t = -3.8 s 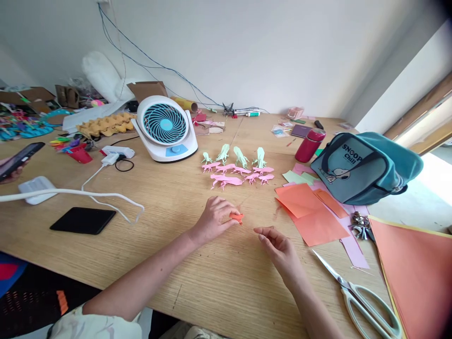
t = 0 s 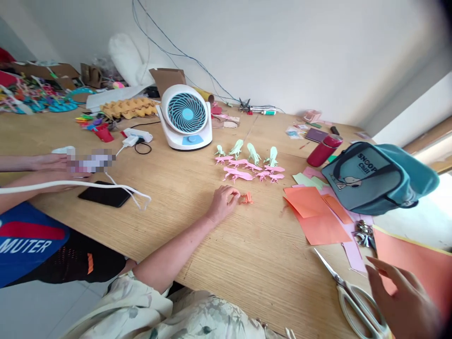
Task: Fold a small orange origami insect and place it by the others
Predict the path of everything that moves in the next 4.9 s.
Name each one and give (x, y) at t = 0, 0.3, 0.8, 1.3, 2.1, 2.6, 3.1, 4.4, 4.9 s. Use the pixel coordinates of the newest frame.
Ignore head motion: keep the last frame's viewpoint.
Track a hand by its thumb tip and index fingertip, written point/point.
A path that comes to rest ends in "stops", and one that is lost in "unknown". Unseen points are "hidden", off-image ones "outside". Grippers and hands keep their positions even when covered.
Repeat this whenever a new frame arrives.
folded orange paper triangle: (304, 201) (304, 201) (301, 208) (282, 220) (264, 228) (266, 231) (268, 234) (263, 239) (262, 238)
left hand: (238, 195)/(239, 198) (238, 194)/(239, 196) (233, 192)/(235, 192) (258, 208)/(257, 203) (251, 219)/(254, 217) (245, 220)/(254, 222) (252, 233)/(256, 228) (252, 239)/(260, 235) (254, 231)/(258, 231)

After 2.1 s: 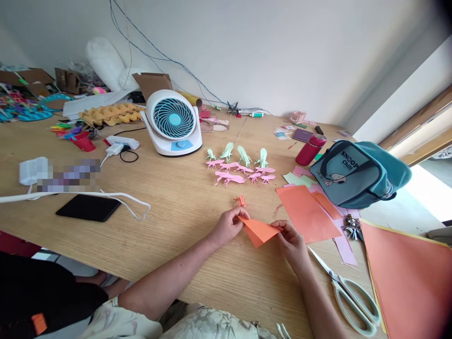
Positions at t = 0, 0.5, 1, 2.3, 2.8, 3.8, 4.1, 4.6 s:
folded orange paper triangle: (258, 232) (261, 234) (263, 238) (258, 243) (256, 243) (253, 268) stops
left hand: (245, 223)/(248, 221) (240, 225)/(249, 226) (247, 238)/(251, 232) (247, 244)/(255, 239) (249, 236)/(253, 235) (247, 259)/(249, 256) (248, 263)/(247, 261) (253, 269)/(247, 265)
right hand: (274, 229)/(272, 227) (277, 229)/(273, 231) (276, 230)/(271, 233) (269, 235)/(264, 235) (270, 243)/(267, 236) (267, 265)/(260, 261) (267, 271)/(261, 266) (266, 272)/(259, 269)

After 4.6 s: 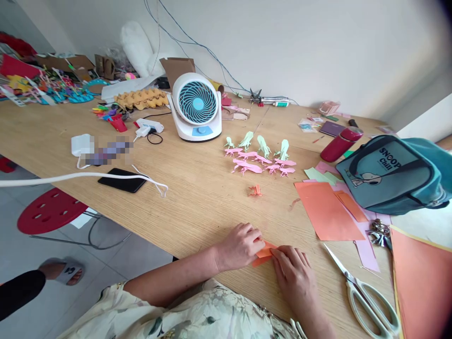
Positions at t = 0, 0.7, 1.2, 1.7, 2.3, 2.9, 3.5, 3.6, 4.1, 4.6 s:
left hand: (262, 252)/(257, 248) (268, 257)/(259, 254) (261, 252)/(256, 254) (261, 250)/(256, 253) (267, 256)/(264, 256) (261, 242)/(259, 246) (260, 239)/(258, 241) stops
right hand: (276, 257)/(269, 254) (276, 258)/(272, 257) (280, 257)/(275, 257) (284, 260)/(279, 257) (285, 260)/(280, 260) (282, 255)/(281, 261) (281, 253)/(281, 258) (281, 254)/(280, 257) (281, 269)/(272, 248) (280, 269)/(277, 246)

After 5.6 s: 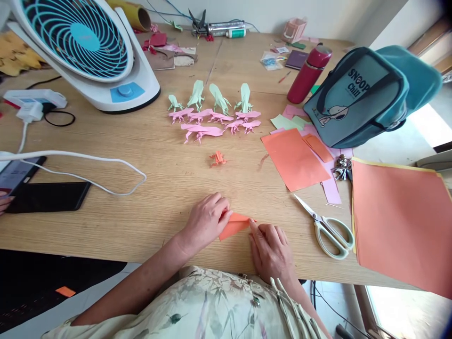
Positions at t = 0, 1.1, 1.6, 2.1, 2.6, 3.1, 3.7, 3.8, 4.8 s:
folded orange paper triangle: (234, 224) (235, 224) (235, 224) (234, 223) (237, 224) (237, 217) (232, 215) (231, 214) (225, 214)
left hand: (226, 210)/(225, 215) (226, 210)/(225, 216) (226, 211)/(225, 216) (226, 209)/(225, 216) (233, 214)/(236, 217) (234, 222)/(247, 218) (230, 225)/(248, 219) (231, 226)/(248, 220) (237, 232)/(247, 219)

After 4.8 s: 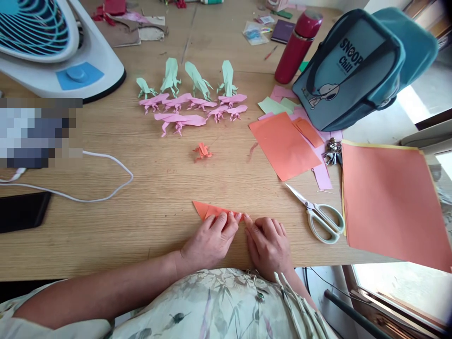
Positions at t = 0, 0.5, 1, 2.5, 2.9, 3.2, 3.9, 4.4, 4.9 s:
folded orange paper triangle: (215, 212) (216, 211) (215, 212) (222, 214) (223, 215) (224, 215) (218, 220) (224, 213) (225, 213)
left hand: (229, 230)/(239, 215) (229, 232)/(239, 217) (227, 235)/(237, 217) (224, 236)/(229, 219) (219, 238)/(225, 222) (215, 238)/(222, 221) (204, 240)/(210, 223) (214, 234)/(217, 216) (215, 235)/(219, 215)
right hand: (250, 229)/(243, 215) (251, 234)/(240, 215) (254, 234)/(239, 216) (250, 232)/(234, 217) (251, 233)/(235, 216) (250, 235)/(232, 216) (251, 233)/(242, 216) (240, 230)/(233, 212) (250, 229)/(245, 208)

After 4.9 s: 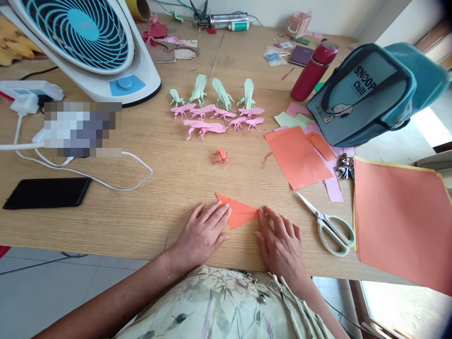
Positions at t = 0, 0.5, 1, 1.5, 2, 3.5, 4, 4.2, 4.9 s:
folded orange paper triangle: (238, 213) (237, 216) (237, 210) (237, 216) (239, 233) (247, 194) (248, 197) (253, 191) (256, 188)
left hand: (227, 232)/(232, 214) (223, 224)/(231, 214) (232, 209)/(232, 191) (245, 210)/(236, 210) (259, 210)/(250, 213) (247, 199)/(250, 198) (247, 199)/(250, 199) (245, 196)/(243, 199) (237, 190)/(232, 192)
right hand: (260, 231)/(257, 211) (255, 222)/(253, 209) (249, 221)/(249, 219) (244, 216)/(247, 225) (246, 220)/(254, 233) (251, 197)/(253, 206) (255, 196)/(258, 204) (263, 192)/(266, 198) (264, 199)/(266, 198)

